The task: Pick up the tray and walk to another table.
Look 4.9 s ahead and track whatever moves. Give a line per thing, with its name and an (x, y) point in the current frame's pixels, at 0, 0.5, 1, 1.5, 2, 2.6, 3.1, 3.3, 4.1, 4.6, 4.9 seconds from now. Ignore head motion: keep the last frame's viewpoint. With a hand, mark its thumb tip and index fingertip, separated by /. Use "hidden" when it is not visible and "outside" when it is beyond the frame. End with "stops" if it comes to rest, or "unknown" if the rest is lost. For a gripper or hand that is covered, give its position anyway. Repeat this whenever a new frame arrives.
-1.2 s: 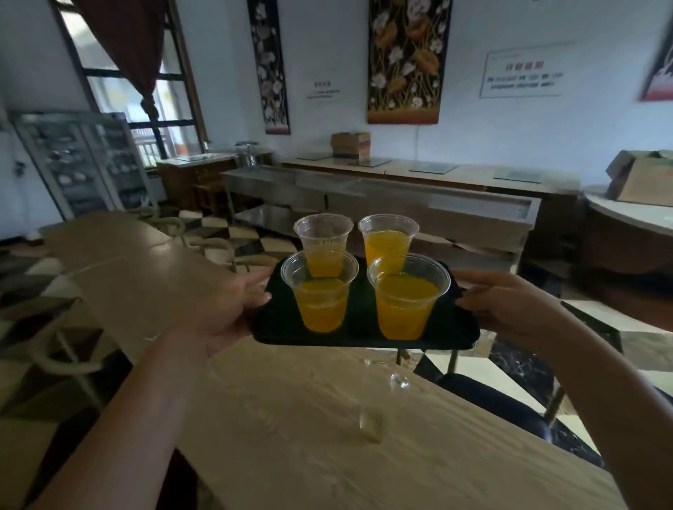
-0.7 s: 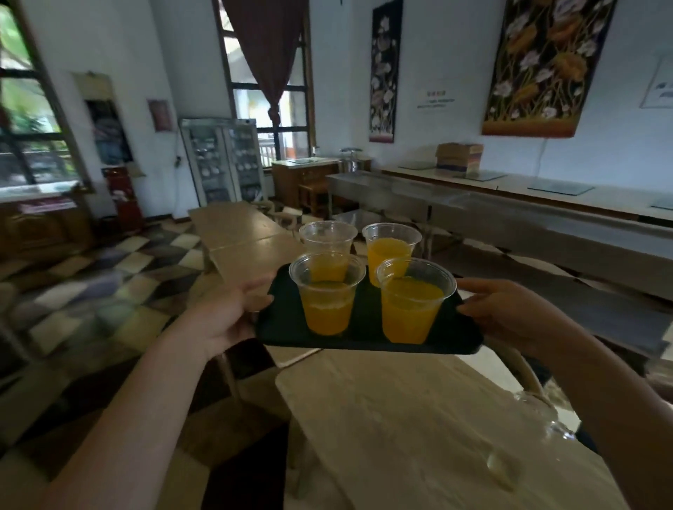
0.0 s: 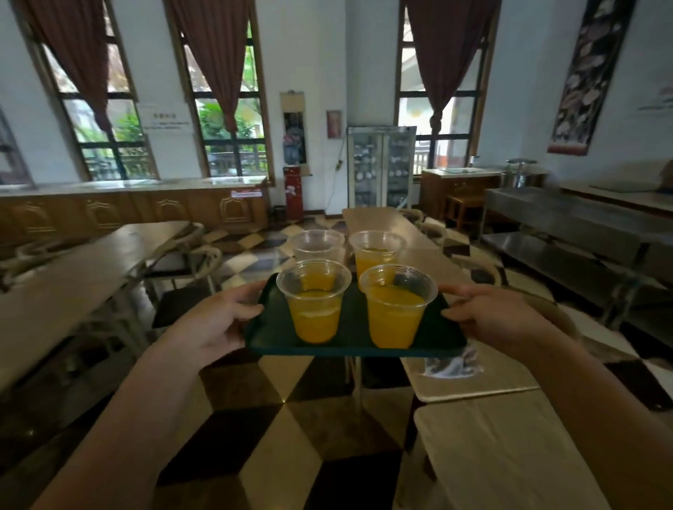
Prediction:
dark green tray with four cups of orange juice: (355, 315) (308, 260) (291, 233) (277, 208) (292, 197) (314, 186) (317, 180) (317, 177) (343, 175) (364, 173) (374, 173)
left hand: (259, 310)/(274, 284) (237, 264)/(245, 245) (239, 238)/(244, 226) (239, 206)/(244, 200) (263, 197)/(267, 191) (291, 184)/(295, 179) (297, 178)/(301, 173) (299, 175)/(303, 172) (327, 173)/(332, 170) (350, 171)/(355, 168) (362, 171)/(367, 168)
right hand: (446, 314)/(428, 292) (366, 253)/(357, 240) (333, 224)/(329, 217) (310, 205)/(309, 199) (318, 196)/(315, 190) (336, 186)/(336, 182) (335, 181)/(337, 179) (333, 178)/(336, 176) (357, 176)/(360, 174) (377, 173)/(379, 172) (384, 174)/(388, 172)

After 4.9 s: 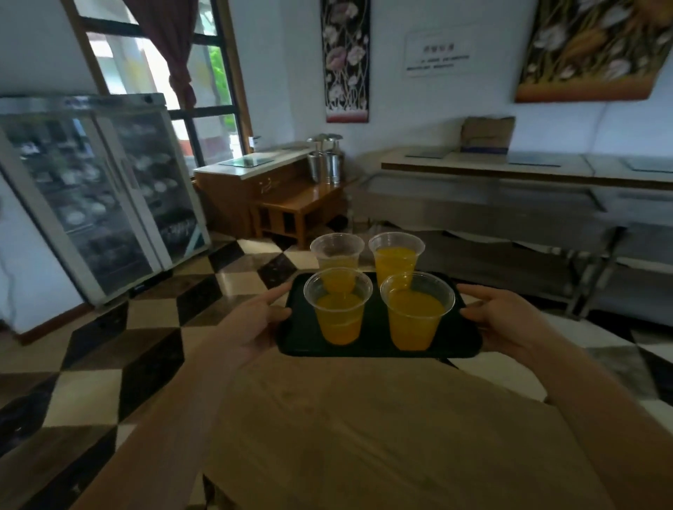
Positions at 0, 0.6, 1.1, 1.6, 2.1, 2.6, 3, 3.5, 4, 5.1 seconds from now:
dark green tray with four cups of orange juice: (379, 313) (384, 266) (425, 276) (444, 297) (419, 340) (394, 387) (383, 413) (379, 437) (375, 442) (373, 438)
left hand: (287, 313)/(299, 287) (316, 250)/(328, 233) (359, 257)/(370, 240) (374, 278)/(388, 261) (360, 317)/(368, 300) (340, 364)/(350, 347) (330, 392)/(340, 373) (326, 416)/(337, 395) (323, 423)/(333, 401) (316, 431)/(328, 408)
right hand: (466, 315)/(456, 290) (460, 281)/(455, 260) (505, 298)/(499, 276) (526, 321)/(528, 299) (487, 370)/(492, 346) (450, 425)/(462, 398) (436, 453)/(448, 427) (428, 482)/(439, 455) (431, 486)/(438, 455) (415, 492)/(414, 472)

